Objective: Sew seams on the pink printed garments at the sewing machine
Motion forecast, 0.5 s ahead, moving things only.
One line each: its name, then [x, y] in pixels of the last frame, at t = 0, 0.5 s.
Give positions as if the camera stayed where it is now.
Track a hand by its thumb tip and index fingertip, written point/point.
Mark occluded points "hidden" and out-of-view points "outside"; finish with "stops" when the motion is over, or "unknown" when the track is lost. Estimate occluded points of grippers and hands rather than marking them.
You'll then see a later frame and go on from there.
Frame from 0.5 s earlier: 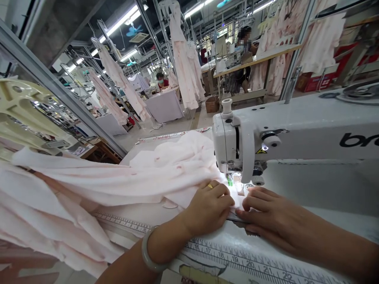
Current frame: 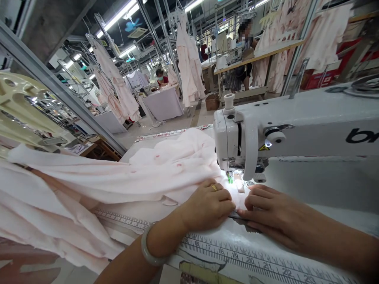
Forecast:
right hand: [245, 223]/[242, 223] [245, 214]/[243, 215]

